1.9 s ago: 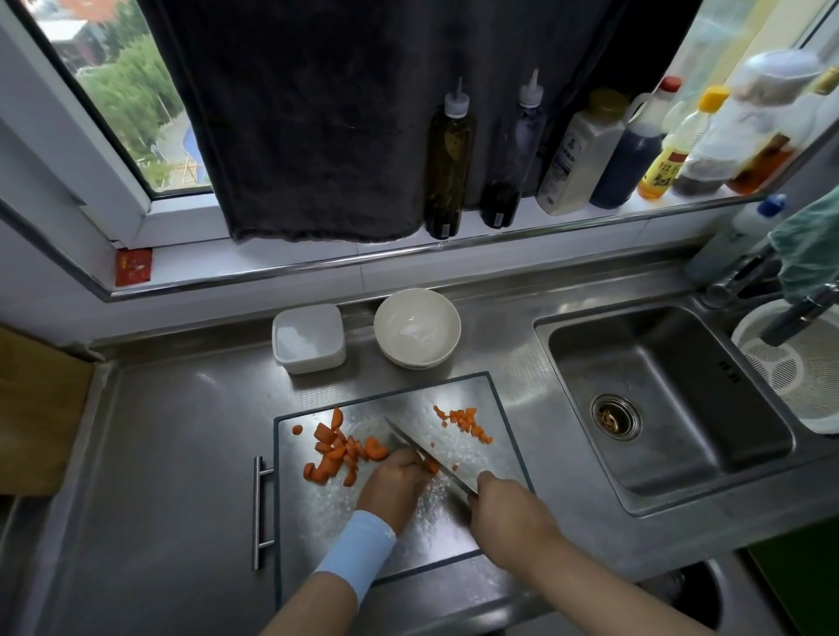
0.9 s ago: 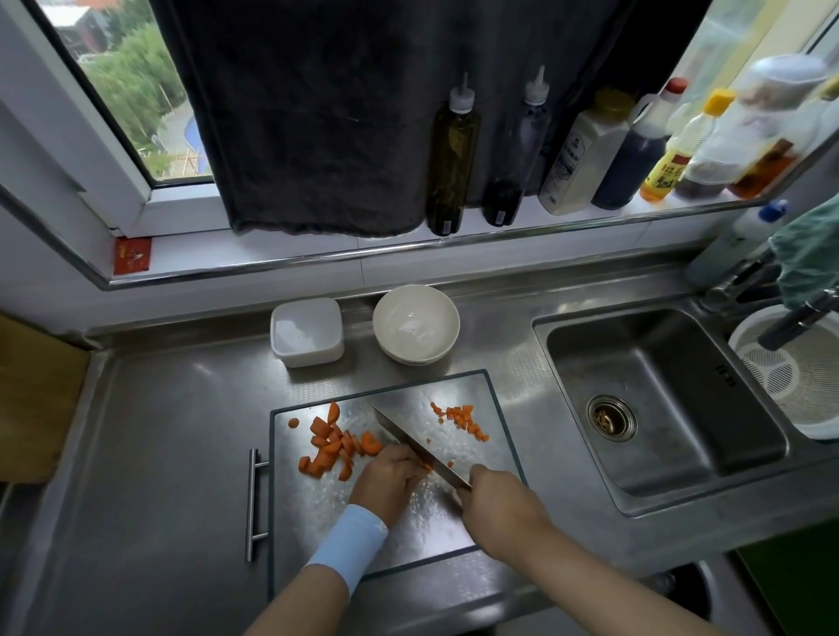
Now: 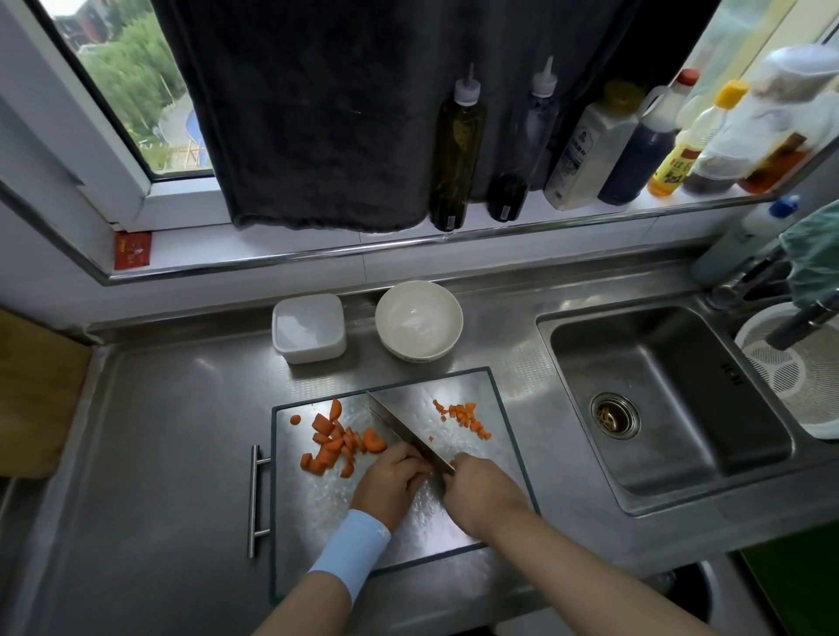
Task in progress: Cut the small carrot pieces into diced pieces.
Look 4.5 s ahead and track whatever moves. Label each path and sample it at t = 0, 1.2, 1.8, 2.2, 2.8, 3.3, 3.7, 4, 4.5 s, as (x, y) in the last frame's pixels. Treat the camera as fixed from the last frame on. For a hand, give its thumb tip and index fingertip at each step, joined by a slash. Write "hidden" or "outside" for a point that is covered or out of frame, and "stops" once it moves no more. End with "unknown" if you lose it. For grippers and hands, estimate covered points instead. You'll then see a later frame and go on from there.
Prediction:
steel cleaver: (412, 437) (425, 451) (410, 436) (422, 454) (410, 438) (442, 406) (421, 430) (435, 422) (421, 443)
bunch of carrot strips: hidden (422, 466) (427, 471) (421, 472) (430, 458) (438, 446) hidden hidden hidden
half-round carrot piece: (374, 441) (374, 441) (374, 441) (374, 441) (374, 441) (374, 441) (374, 442) (384, 451) (417, 469)
left hand: (428, 477)/(433, 472) (422, 478)/(426, 474) (421, 476)/(426, 476) (419, 474)/(421, 476) (419, 470)/(422, 475) (409, 436)/(420, 433) (375, 454)/(374, 430) (389, 452)/(385, 440) (411, 477)/(417, 468)
right hand: (444, 472)/(449, 477) (460, 497)/(461, 494) (442, 474)/(447, 477) (457, 491)/(462, 494) (440, 478)/(443, 481) (464, 445)/(467, 456) (445, 465)/(445, 478) (459, 454)/(463, 465) (450, 478)/(451, 480)

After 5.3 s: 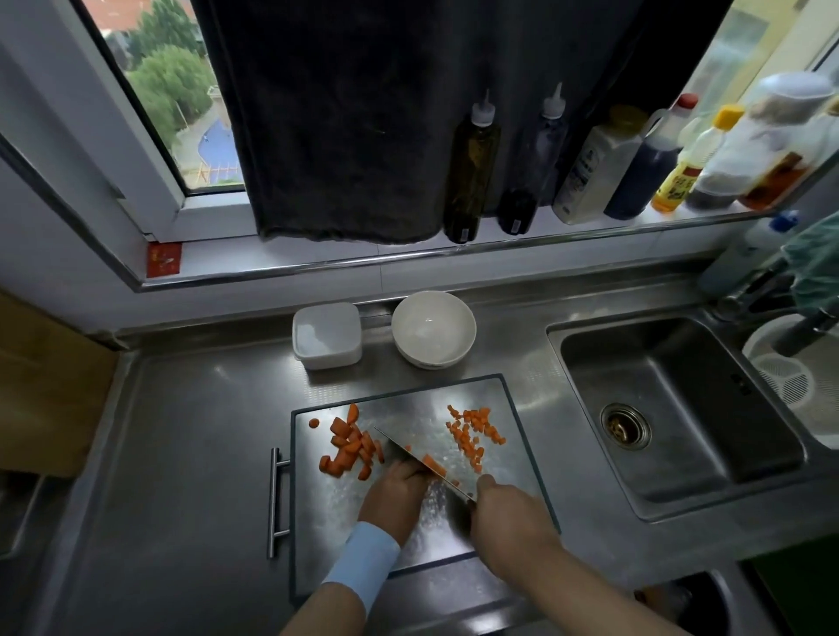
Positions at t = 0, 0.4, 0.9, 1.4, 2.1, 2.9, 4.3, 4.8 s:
steel cleaver: (431, 469) (427, 457) (421, 456) (428, 465) (422, 448) (448, 436) (421, 436) (432, 457)
half-round carrot piece: (431, 471) (435, 473) (433, 469) (432, 466) (435, 463) (439, 459) (435, 459) (431, 454)
left hand: (427, 513)/(436, 483) (423, 502)/(433, 483) (428, 500)/(434, 482) (425, 498)/(434, 479) (433, 475)/(435, 480) (436, 473)/(437, 464) (438, 478)/(440, 478) (437, 478)/(439, 477)
right hand: (481, 505)/(477, 490) (462, 490)/(467, 489) (456, 483)/(460, 483) (472, 502)/(473, 498) (453, 479)/(459, 489) (475, 466)/(481, 472) (459, 468)/(460, 472) (480, 481)/(481, 482)

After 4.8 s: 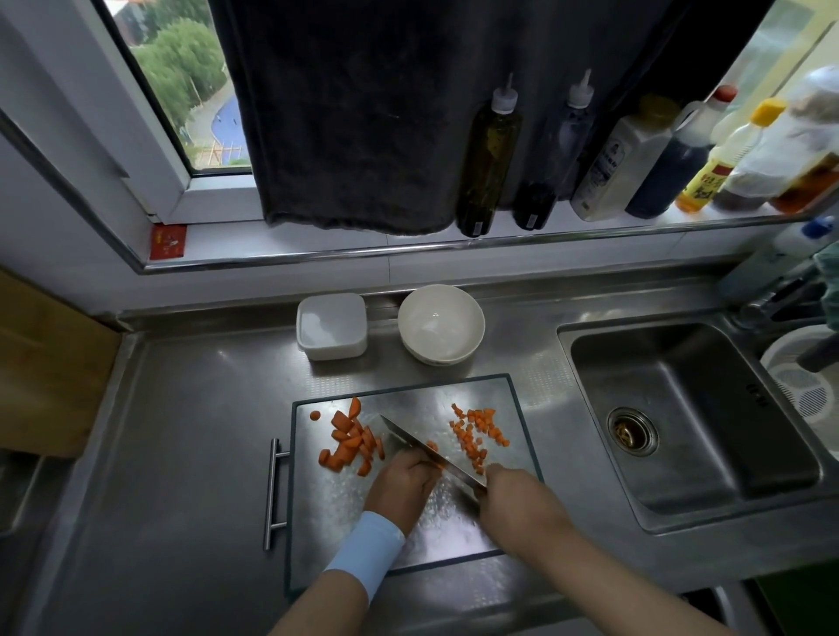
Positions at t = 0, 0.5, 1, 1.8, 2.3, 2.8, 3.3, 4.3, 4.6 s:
steel cleaver: (434, 458) (420, 441) (421, 439) (416, 443) (464, 419) (446, 451) (463, 429) (492, 460) (494, 462)
left hand: (437, 478)/(439, 477) (439, 471)/(440, 474) (431, 482)/(438, 475) (430, 495)/(438, 482) (434, 453)/(439, 439) (383, 452)/(397, 436) (380, 445)/(401, 422) (479, 441)/(493, 424) (484, 450)/(498, 430)
right hand: (481, 486)/(483, 486) (462, 479)/(461, 480) (456, 472)/(458, 477) (453, 477)/(456, 483) (487, 459)/(490, 467) (472, 483)/(478, 489) (497, 459)/(495, 459) (523, 466)/(511, 444) (542, 511)/(530, 480)

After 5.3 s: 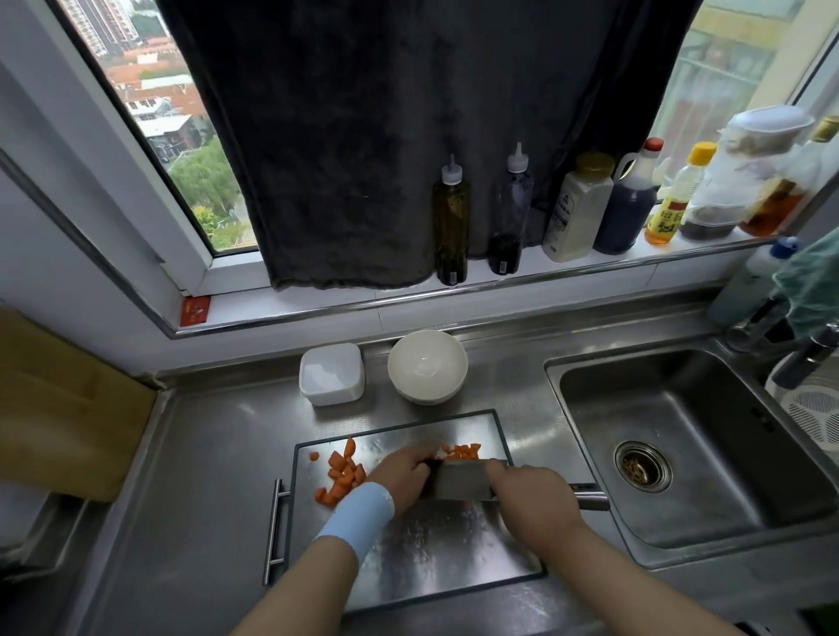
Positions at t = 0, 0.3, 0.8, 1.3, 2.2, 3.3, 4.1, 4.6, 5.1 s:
steel cleaver: (464, 481) (453, 468) (450, 445) (394, 462) (405, 458) (427, 475) (430, 483) (425, 487) (417, 491)
carrot chunk: hidden hidden hidden (373, 497) (375, 512) (418, 513) (413, 528) (418, 534) (421, 526)
carrot chunk: (337, 460) (337, 460) (337, 460) (338, 461) (339, 463) hidden hidden (363, 499) (363, 499)
left hand: (425, 459)/(438, 441) (364, 441)/(381, 421) (397, 493)/(409, 483) (372, 508)/(378, 487) (329, 463)/(345, 453) (410, 515)/(421, 506) (375, 514)/(386, 501) (415, 538)/(419, 532) (422, 537)/(428, 523)
right hand: (514, 486)/(493, 461) (489, 487)/(498, 488) (474, 473)/(472, 480) (415, 490)/(420, 496) (422, 492)/(427, 490) (447, 506)/(452, 503) (453, 514)/(460, 512) (448, 520)/(455, 523) (443, 522)/(450, 526)

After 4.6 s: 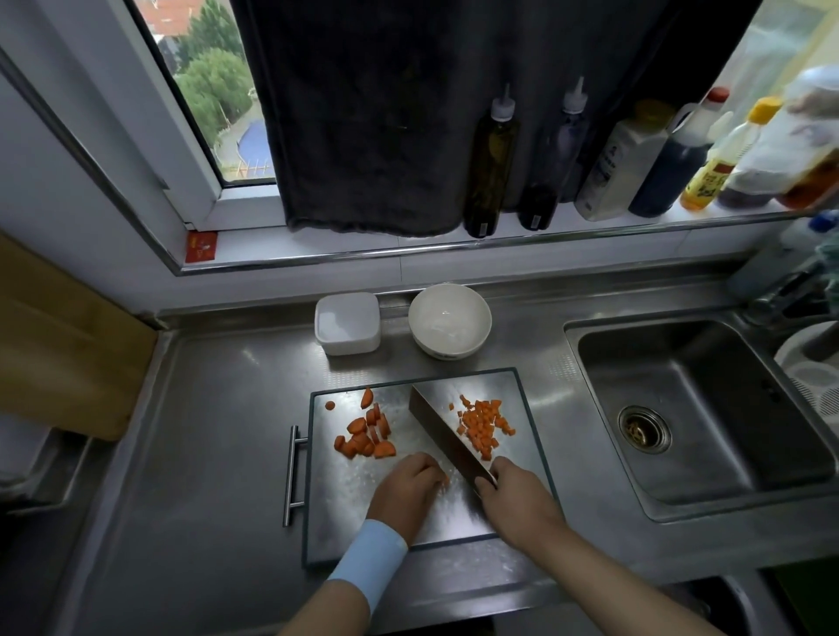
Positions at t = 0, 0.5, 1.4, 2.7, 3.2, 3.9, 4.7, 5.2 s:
steel cleaver: (452, 439) (447, 443) (462, 440) (445, 445) (433, 444) (439, 445) (457, 423) (444, 436)
carrot chunk: (442, 484) (445, 476) (451, 463) (444, 459) (442, 462) (448, 459) (452, 459) (438, 450)
left hand: (439, 487)/(442, 482) (443, 487)/(449, 474) (444, 464)/(452, 458) (440, 470)/(445, 464) (442, 464)/(447, 458) (440, 467)/(444, 462) (452, 456)/(458, 451) (428, 458)/(434, 451)
right hand: (477, 472)/(482, 474) (474, 473)/(481, 478) (494, 473)/(497, 478) (473, 476)/(484, 484) (471, 477)/(474, 473) (480, 486)/(477, 477) (485, 453)/(492, 456) (468, 463)/(475, 467)

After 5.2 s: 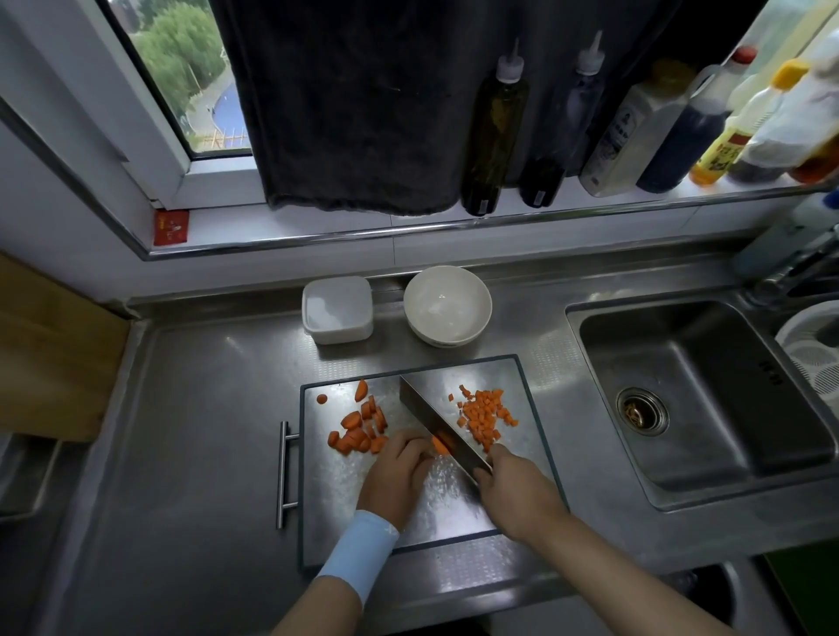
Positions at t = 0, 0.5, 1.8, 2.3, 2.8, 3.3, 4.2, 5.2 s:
steel cleaver: (446, 433) (444, 430) (459, 407) (454, 416) (461, 421) (451, 431) (450, 441) (445, 436)
left hand: (428, 455)/(435, 447) (434, 458)/(440, 451) (439, 443)/(451, 419) (442, 464)/(445, 452) (452, 462)/(447, 453) (451, 466)/(456, 460) (452, 463)/(454, 460) (449, 470)/(455, 462)
right hand: (472, 462)/(479, 465) (476, 463)/(483, 467) (490, 441)/(495, 433) (487, 447)/(491, 443) (489, 454)/(495, 452) (479, 469)/(483, 466) (488, 486)/(491, 478) (482, 492)/(481, 480)

